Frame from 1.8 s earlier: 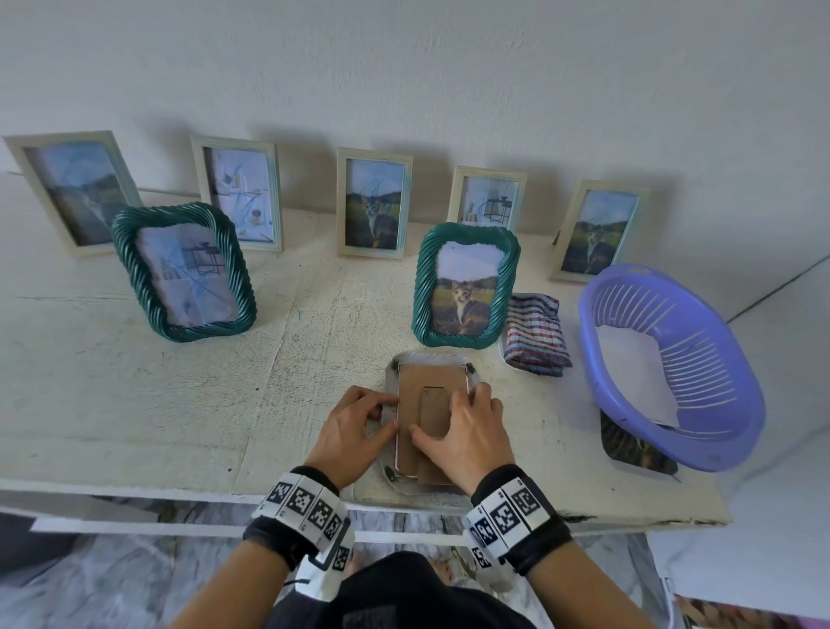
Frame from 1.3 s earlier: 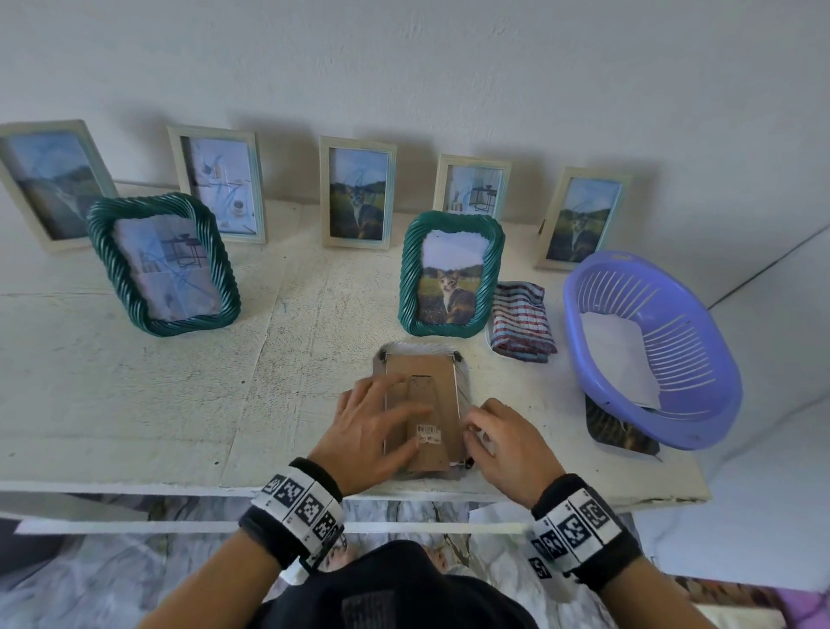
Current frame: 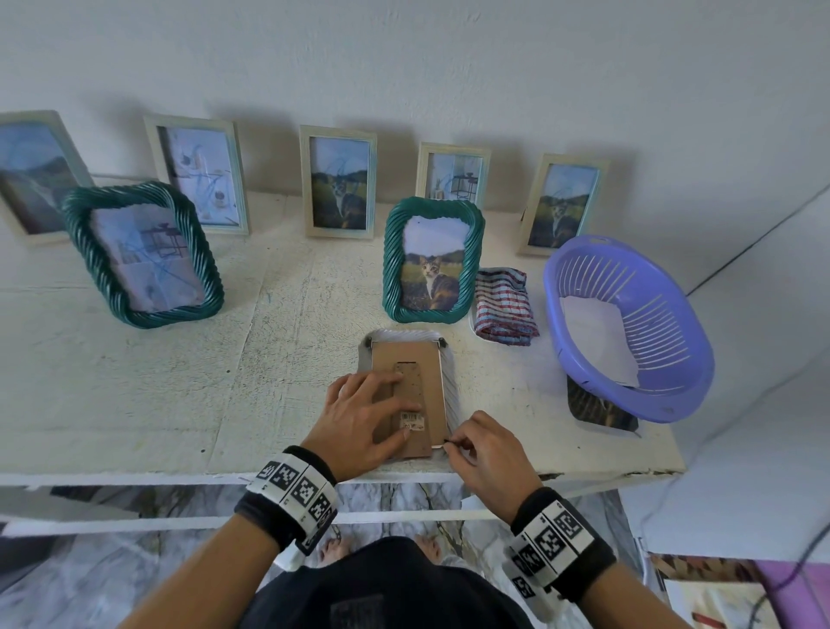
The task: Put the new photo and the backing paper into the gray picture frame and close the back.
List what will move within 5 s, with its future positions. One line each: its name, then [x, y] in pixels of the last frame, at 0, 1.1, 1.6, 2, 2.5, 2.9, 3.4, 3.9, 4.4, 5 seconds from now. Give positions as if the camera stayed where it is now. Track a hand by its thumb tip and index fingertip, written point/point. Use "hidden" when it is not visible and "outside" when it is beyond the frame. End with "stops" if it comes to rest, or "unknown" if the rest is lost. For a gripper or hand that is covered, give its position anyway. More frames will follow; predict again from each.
gray rope-pattern picture frame: [407, 402] [405, 397] [405, 397] [408, 394] [409, 394] [410, 394] [409, 394] [406, 394] [405, 395] [420, 374]
left hand: [409, 431]/[417, 410] [356, 456]/[368, 437] [360, 436]/[368, 428] [417, 387]/[417, 364] [412, 396]/[414, 361] [409, 398]/[412, 363] [381, 361]/[369, 336] [374, 351]/[371, 339] [365, 367]/[358, 347] [393, 315]/[397, 303]
right hand: [446, 445]/[453, 450] [412, 462]/[410, 424] [410, 459]/[407, 418] [434, 375]/[442, 345] [441, 368]/[436, 344] [437, 370]/[436, 341] [420, 392]/[420, 359] [420, 392]/[419, 359] [420, 390]/[420, 358] [425, 353]/[416, 345]

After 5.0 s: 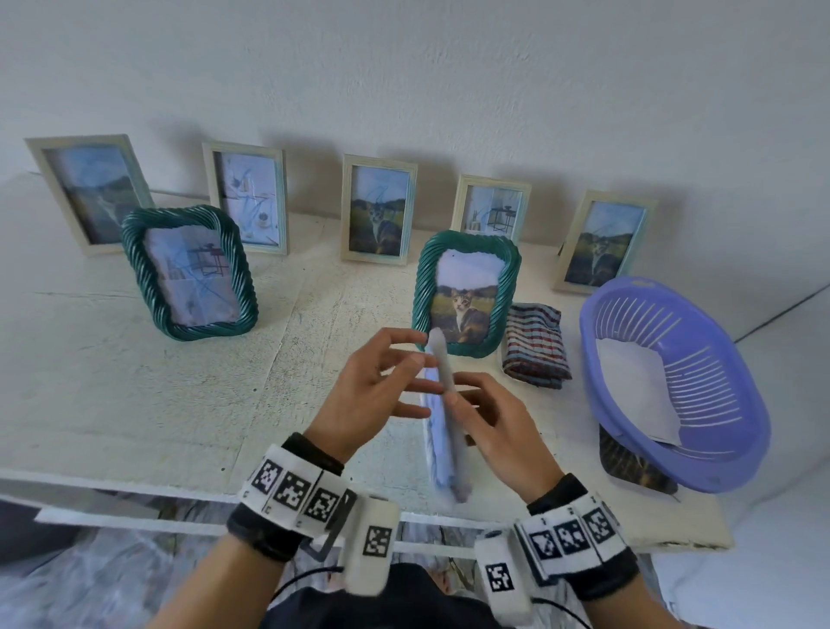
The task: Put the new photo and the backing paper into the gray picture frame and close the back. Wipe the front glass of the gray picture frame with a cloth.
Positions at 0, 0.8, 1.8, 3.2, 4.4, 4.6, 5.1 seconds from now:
gray rope-pattern picture frame: [444, 415] [425, 429] stops
striped cloth: [536, 344] [536, 344] [540, 331] [421, 393] [435, 378] [415, 399] [446, 385]
left hand: [420, 354]/[426, 340] [390, 443]/[391, 382] [393, 442]/[390, 380] [386, 445]/[401, 370] stops
right hand: [451, 395]/[442, 385] [470, 407]/[478, 406] [540, 355]/[532, 325] [431, 426]/[414, 401] [451, 406]/[424, 385] [434, 430]/[407, 409] [464, 413]/[438, 390]

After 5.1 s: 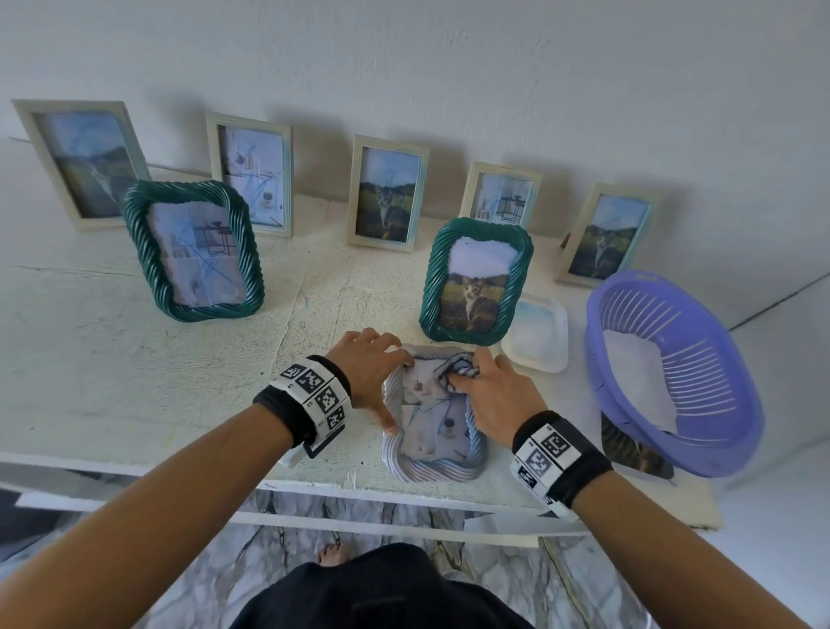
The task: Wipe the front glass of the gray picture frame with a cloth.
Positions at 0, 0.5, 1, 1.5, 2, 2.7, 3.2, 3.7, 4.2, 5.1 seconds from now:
striped cloth: [456, 372] [463, 400] [459, 382] [419, 405] [432, 400] [427, 415] [464, 383] [455, 412] [466, 430] [436, 441]
right hand: [474, 400]/[447, 377] [480, 428]/[452, 404] [474, 413]/[451, 385] [439, 439]/[414, 411] [451, 433]/[426, 405] [452, 438]/[423, 420] [479, 407]/[456, 388] [471, 442]/[442, 420] [484, 450]/[453, 437] [454, 462]/[422, 451]

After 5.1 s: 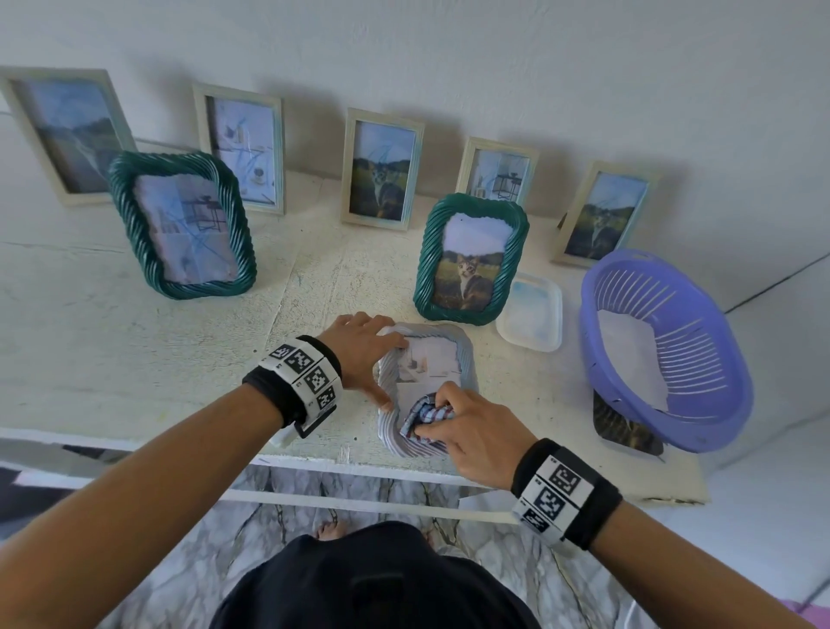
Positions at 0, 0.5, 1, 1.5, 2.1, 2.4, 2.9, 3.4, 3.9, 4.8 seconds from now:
gray rope-pattern picture frame: [427, 390] [427, 393] [429, 391] [428, 392] [428, 391] [429, 391] [429, 389] [432, 377] [417, 341] [392, 331]
striped cloth: [427, 415] [414, 340] [455, 349] [466, 420] [545, 285] [533, 296] [533, 308] stops
left hand: [391, 409]/[404, 340] [392, 410]/[401, 318] [392, 409]/[400, 322] [393, 409]/[401, 323] [394, 408]/[401, 322] [395, 408]/[402, 321] [395, 405]/[393, 354] [462, 370]/[415, 331] [437, 315]/[424, 296] [307, 261]/[361, 288]
right hand: [446, 438]/[414, 427] [428, 364]/[405, 351] [469, 377]/[451, 356] [482, 442]/[456, 425] [526, 307]/[541, 286] [502, 321]/[530, 292] [468, 377]/[477, 358] [468, 341]/[458, 352] [424, 352]/[433, 341] [456, 291]/[421, 290]

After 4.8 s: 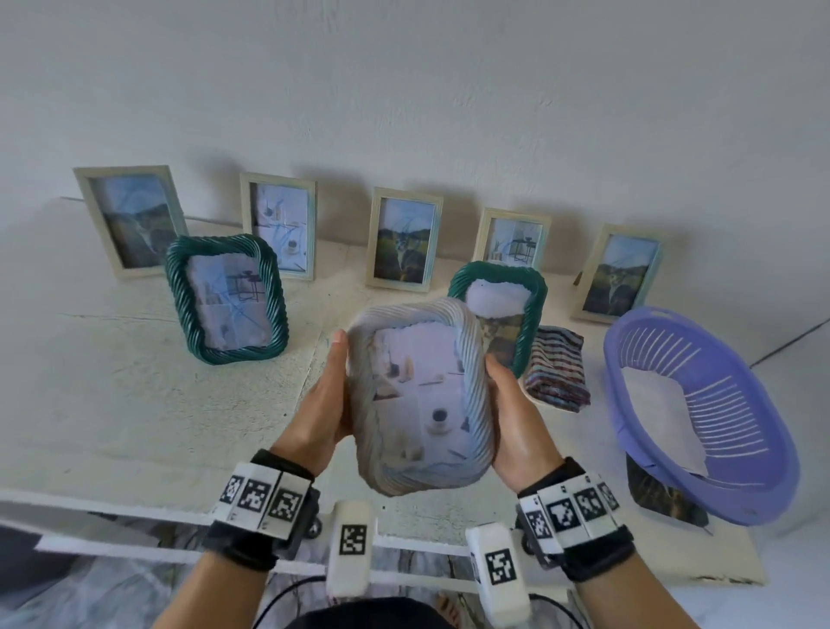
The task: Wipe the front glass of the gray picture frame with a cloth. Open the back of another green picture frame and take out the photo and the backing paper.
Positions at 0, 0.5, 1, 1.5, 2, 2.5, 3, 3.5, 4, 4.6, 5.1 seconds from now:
gray rope-pattern picture frame: [420, 396] [360, 309] [372, 303] stops
green rope-pattern frame with chair picture: [227, 298] [227, 298] [227, 298] [227, 298] [228, 305] [400, 421] [454, 438] [442, 441] [440, 461] stops
brown backing board of green frame: hidden hidden hidden hidden hidden hidden hidden [446, 444] [443, 463] stops
left hand: [341, 332]/[390, 354] [310, 251]/[326, 260] [326, 263]/[338, 274] [258, 322]/[263, 325] [160, 290]/[184, 287] [369, 404]/[367, 385] [479, 451]/[420, 372] [396, 433]/[395, 430] [391, 448]/[390, 454] [391, 447]/[389, 456] [398, 432]/[389, 429]
right hand: [481, 356]/[447, 355] [409, 302]/[405, 285] [406, 303]/[411, 283] [321, 321]/[323, 299] [269, 298]/[277, 285] [453, 404]/[441, 394] [494, 411]/[465, 407] [504, 423]/[495, 424] [484, 442]/[482, 428] [480, 449]/[479, 416] [459, 454]/[465, 416]

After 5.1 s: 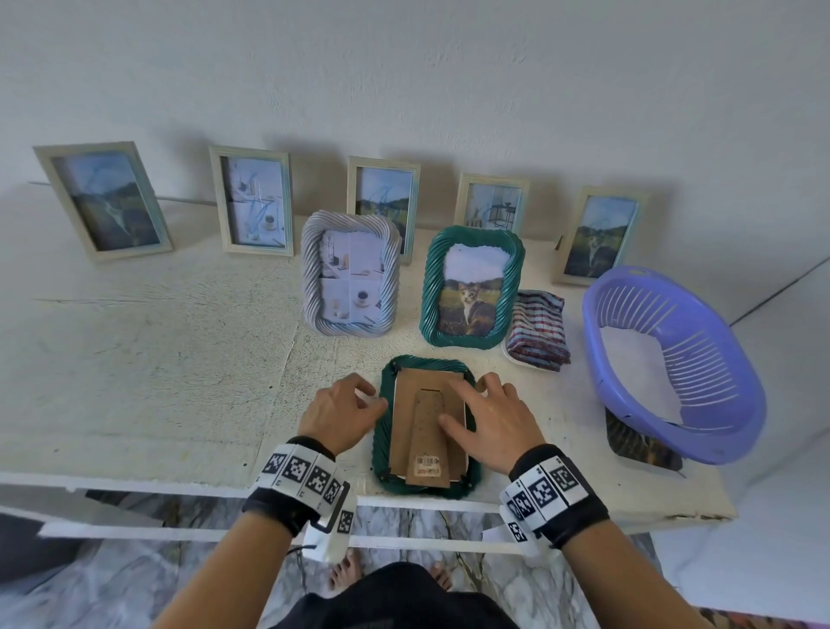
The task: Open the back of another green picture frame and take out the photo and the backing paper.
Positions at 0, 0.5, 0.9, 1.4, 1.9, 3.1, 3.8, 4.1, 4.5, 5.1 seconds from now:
brown backing board of green frame: [428, 425] [428, 425] [428, 425] [428, 425] [428, 425] [428, 427] [427, 421] [437, 405] [516, 415] [523, 418]
left hand: [383, 398]/[374, 397] [402, 363]/[376, 365] [404, 395]/[375, 374] [428, 450]/[385, 380] [429, 450]/[383, 377] [392, 458]/[394, 394] [385, 460]/[395, 407] stops
right hand: [443, 416]/[449, 380] [438, 424]/[447, 390] [440, 422]/[447, 387] [481, 476]/[450, 475] [484, 469]/[477, 487] [460, 454]/[443, 443] [408, 445]/[435, 414] [428, 427]/[439, 407] [544, 424]/[526, 409] [511, 445]/[519, 430]

